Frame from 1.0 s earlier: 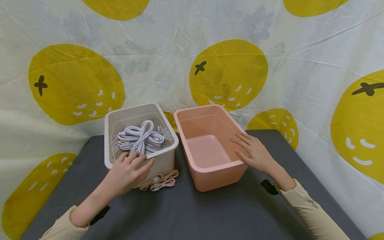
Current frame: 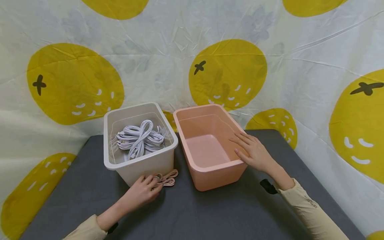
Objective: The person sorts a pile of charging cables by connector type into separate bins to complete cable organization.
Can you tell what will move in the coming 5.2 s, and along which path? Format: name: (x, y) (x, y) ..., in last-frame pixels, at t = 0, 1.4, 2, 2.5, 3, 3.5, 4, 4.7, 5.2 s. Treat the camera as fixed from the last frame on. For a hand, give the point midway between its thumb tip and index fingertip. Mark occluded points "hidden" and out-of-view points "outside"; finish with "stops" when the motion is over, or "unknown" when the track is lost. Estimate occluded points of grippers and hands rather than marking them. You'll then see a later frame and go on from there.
small pink bundled cable: (166, 183) (169, 186) (170, 189) (169, 189) (170, 189) (168, 181) (170, 173) (172, 144) (190, 128)
left hand: (164, 190) (172, 188) (177, 191) (176, 192) (179, 191) (175, 180) (176, 173) (178, 142) (195, 126)

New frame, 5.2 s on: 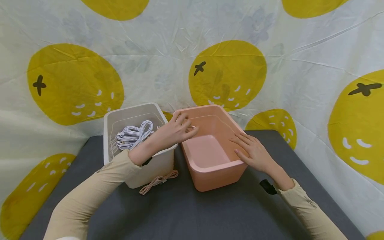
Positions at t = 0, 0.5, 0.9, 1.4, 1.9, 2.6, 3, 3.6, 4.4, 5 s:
small pink bundled cable: (190, 129) (203, 111) (204, 143) stops
left hand: (196, 126) (209, 109) (208, 109) (203, 112) (190, 127) (175, 148) (169, 157) (173, 173) (167, 185) (163, 188)

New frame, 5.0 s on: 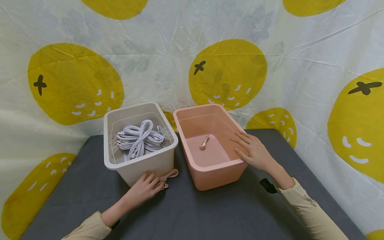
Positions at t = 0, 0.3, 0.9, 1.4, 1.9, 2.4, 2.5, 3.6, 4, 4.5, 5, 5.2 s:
pink figure-eight bundled cable: (164, 186) (164, 186) (165, 186) (165, 186) (166, 188) (165, 190) (165, 190) (165, 187) (166, 185) (168, 179) (170, 169) (171, 162)
left hand: (164, 187) (163, 187) (164, 187) (164, 187) (166, 189) (165, 190) (165, 190) (169, 188) (170, 187) (170, 181) (172, 171) (173, 163)

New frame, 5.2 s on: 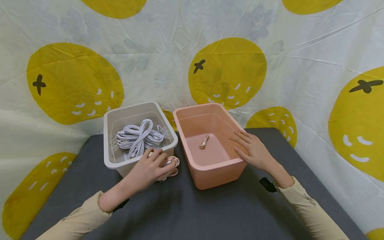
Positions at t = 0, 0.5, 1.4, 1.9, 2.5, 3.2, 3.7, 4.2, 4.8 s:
pink figure-eight bundled cable: (170, 161) (174, 139) (197, 114) (200, 116) (201, 150) stops
left hand: (173, 162) (177, 140) (200, 114) (205, 107) (202, 108) (198, 121) (186, 143) (175, 160) (173, 177)

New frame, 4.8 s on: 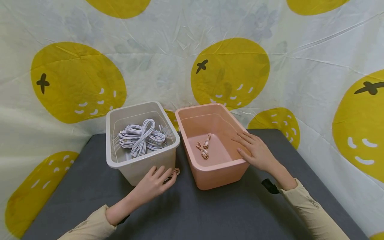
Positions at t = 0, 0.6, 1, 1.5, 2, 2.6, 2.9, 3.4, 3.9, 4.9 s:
pink looped bundled cable: (173, 173) (173, 173) (174, 173) (173, 175) (172, 177) (171, 180) (172, 179) (172, 177) (171, 173) (176, 161)
left hand: (175, 177) (178, 178) (181, 177) (181, 178) (177, 179) (177, 182) (178, 181) (177, 178) (177, 174) (183, 161)

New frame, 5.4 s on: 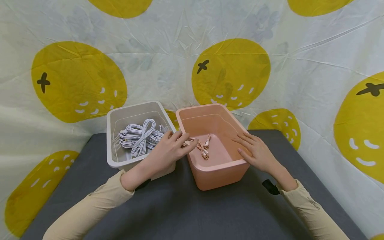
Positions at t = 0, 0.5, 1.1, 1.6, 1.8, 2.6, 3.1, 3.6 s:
pink looped bundled cable: (188, 142) (200, 126) (204, 113) (205, 143) stops
left hand: (194, 143) (207, 129) (211, 115) (209, 113) (210, 115) (198, 130) (179, 143) (170, 152)
right hand: (239, 145) (239, 145) (240, 145) (240, 145) (240, 145) (242, 144) (245, 145) (251, 150)

